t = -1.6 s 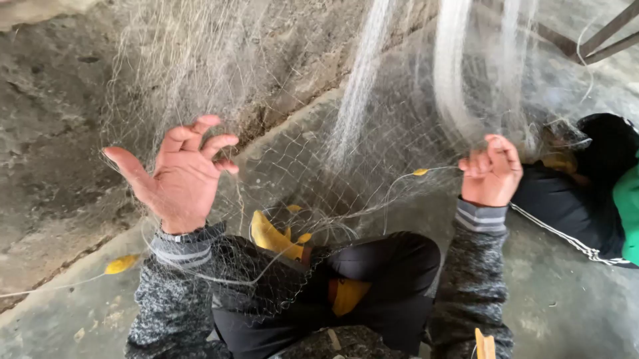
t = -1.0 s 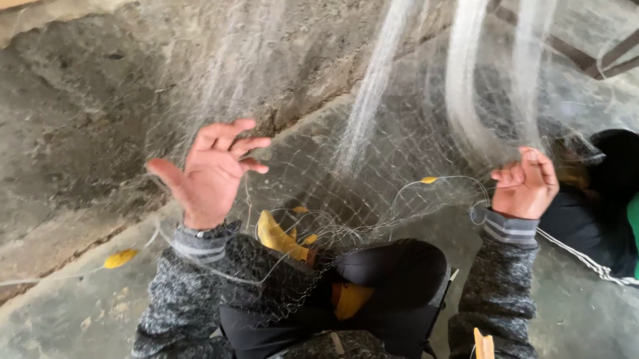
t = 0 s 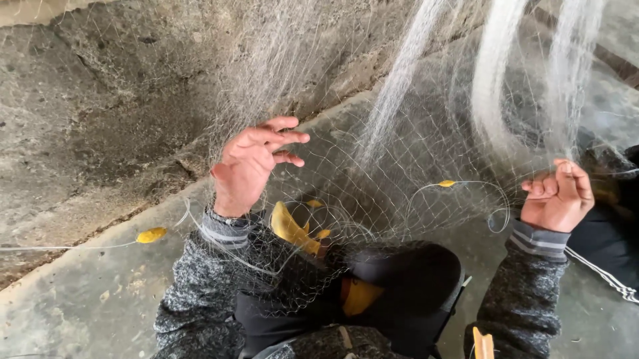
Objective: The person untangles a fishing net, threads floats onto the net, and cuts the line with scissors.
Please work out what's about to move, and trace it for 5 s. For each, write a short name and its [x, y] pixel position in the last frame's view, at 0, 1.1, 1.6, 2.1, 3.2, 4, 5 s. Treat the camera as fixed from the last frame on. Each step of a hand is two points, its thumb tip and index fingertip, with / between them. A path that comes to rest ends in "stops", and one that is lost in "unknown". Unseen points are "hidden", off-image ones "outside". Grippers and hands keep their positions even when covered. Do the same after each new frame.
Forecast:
translucent fishing net with yellow floats: [339, 170] [325, 166] [322, 166] [353, 174] [342, 172] [333, 178] [320, 177]
left hand: [215, 171]/[280, 141] [165, 117]/[237, 103] [167, 125]/[242, 119] [348, 193]/[379, 130] [283, 192]/[204, 143] [172, 235]/[229, 142] [185, 255]/[253, 167]
right hand: [559, 167]/[561, 167] [483, 183]/[486, 172] [469, 173]/[469, 157] [426, 144]/[388, 119] [476, 153]/[469, 153] [472, 140]/[470, 140] [469, 153]/[484, 141]

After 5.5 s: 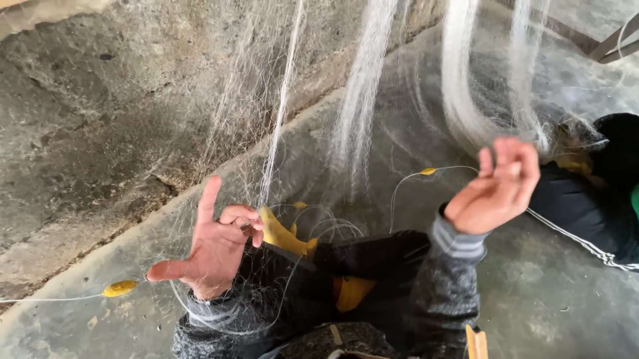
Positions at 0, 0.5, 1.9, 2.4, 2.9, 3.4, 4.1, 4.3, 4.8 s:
translucent fishing net with yellow floats: [280, 175] [288, 182] [246, 185] [235, 173] [266, 166] [285, 161] [295, 164] [302, 165] [308, 159]
left hand: [148, 276]/[215, 178] [196, 276]/[232, 178] [182, 298]/[184, 297] [250, 140]/[251, 121] [153, 130]/[260, 12] [152, 119]/[269, 82] [165, 119]/[266, 115] [163, 116]/[257, 111] [163, 110]/[235, 121]
right hand: [508, 164]/[521, 149] [231, 272]/[228, 267] [205, 298]/[195, 303] outside/[174, 352] [194, 358]/[194, 311] [273, 335]/[278, 293] [343, 111]/[318, 95] [351, 120]/[342, 120] [368, 130]/[360, 136]

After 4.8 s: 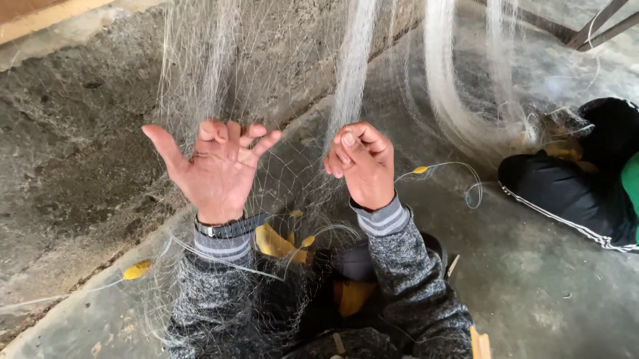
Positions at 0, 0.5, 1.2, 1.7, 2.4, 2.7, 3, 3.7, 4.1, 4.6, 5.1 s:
translucent fishing net with yellow floats: [290, 170] [291, 168] [288, 164] [293, 166] [296, 167] [293, 162] [295, 161] [295, 164] [299, 163] stops
left hand: [148, 135]/[215, 141] [140, 152]/[235, 137] [144, 153]/[206, 86] [163, 160]/[216, 102] [148, 146]/[233, 129] [146, 135]/[214, 125] [148, 135]/[218, 125] [136, 139]/[201, 127] [195, 170]/[256, 150] [183, 152]/[251, 138] [251, 179]/[272, 137]
right hand: [345, 138]/[338, 144] [348, 137]/[338, 142] [407, 125]/[401, 129] [414, 120]/[409, 124] [439, 119]/[433, 119] [454, 115]/[449, 116] [458, 115]/[452, 119] [458, 113]/[451, 117] [450, 111]/[444, 115] stops

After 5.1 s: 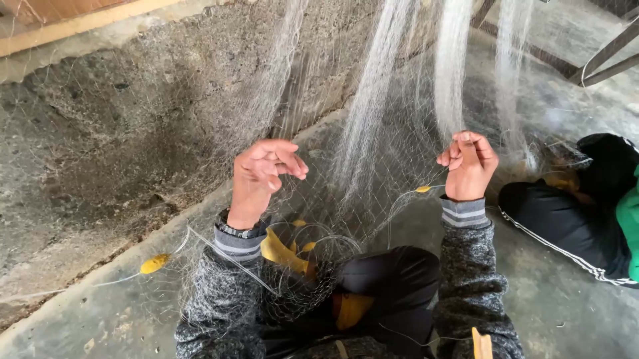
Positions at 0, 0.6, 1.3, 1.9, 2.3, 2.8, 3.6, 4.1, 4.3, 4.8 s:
left hand: [276, 185]/[296, 147] [319, 175]/[215, 117] [188, 140]/[233, 95] [165, 129]/[210, 90] [170, 125]/[220, 95] [156, 113]/[272, 122] [237, 125]/[252, 133] [228, 152]/[279, 140] [277, 157]/[299, 149] [252, 160]/[272, 166]
right hand: [463, 135]/[457, 138] [465, 139]/[459, 145] [481, 138]/[470, 143] [483, 137]/[474, 142] [483, 136]/[472, 142] [463, 143]/[454, 148] [445, 163]/[438, 164] [443, 166]/[436, 169] stops

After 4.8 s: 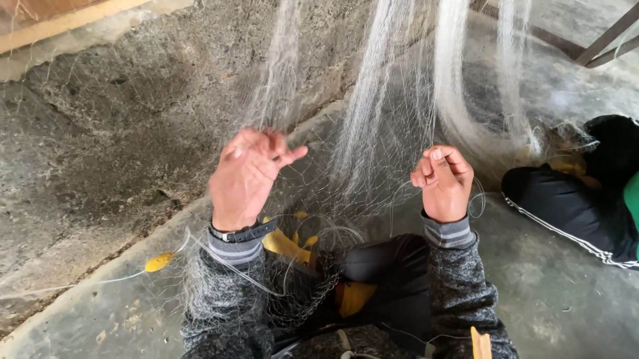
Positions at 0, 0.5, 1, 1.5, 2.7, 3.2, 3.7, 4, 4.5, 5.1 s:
translucent fishing net with yellow floats: [315, 170] [315, 164] [311, 164] [294, 157] [276, 169] [283, 173] [282, 175] [281, 176] [278, 176] [291, 171]
yellow netting needle: [481, 344] [481, 344] [481, 344] hidden [290, 40] [364, 50] [427, 59] [461, 64] [305, 145] [353, 111]
left hand: [241, 145]/[262, 150] [214, 146]/[250, 162] [228, 169]/[258, 170] [247, 165]/[256, 168] [278, 166]/[277, 159] [261, 160]/[267, 148] [256, 163]/[259, 154] [264, 161]/[265, 151] [264, 160]/[266, 150] [237, 156]/[252, 150]
right hand: [436, 151]/[428, 155] [435, 151]/[427, 153] [451, 116]/[449, 97] outside [284, 11]/[283, 45] unknown

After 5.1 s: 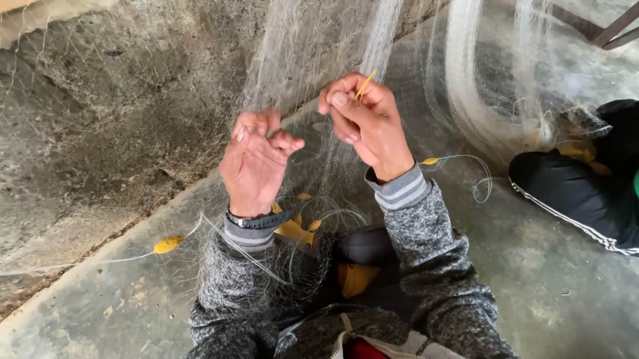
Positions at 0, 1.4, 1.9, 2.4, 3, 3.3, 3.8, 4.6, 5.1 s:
translucent fishing net with yellow floats: [300, 150] [327, 146] [332, 149] [321, 151] [317, 147] [307, 145] [310, 146] stops
yellow netting needle: [364, 87] [390, 114] [377, 124] [362, 132] [366, 92] [344, 95] [341, 93] [344, 101] [335, 100]
left hand: [243, 133]/[258, 126] [305, 114]/[317, 115] [312, 125]/[322, 106] [311, 125]/[316, 106] [296, 114]/[302, 109] [294, 119]/[300, 114] [297, 121]/[301, 121] [301, 126]/[306, 122] [302, 128]/[307, 128]
right hand: [336, 98]/[332, 99] [363, 114]/[359, 115] [352, 115]/[347, 117] [337, 121]/[334, 124] [370, 100]/[351, 95] [346, 95]/[333, 89] [336, 89]/[331, 93] [343, 96]/[333, 91] [328, 96]/[317, 67]

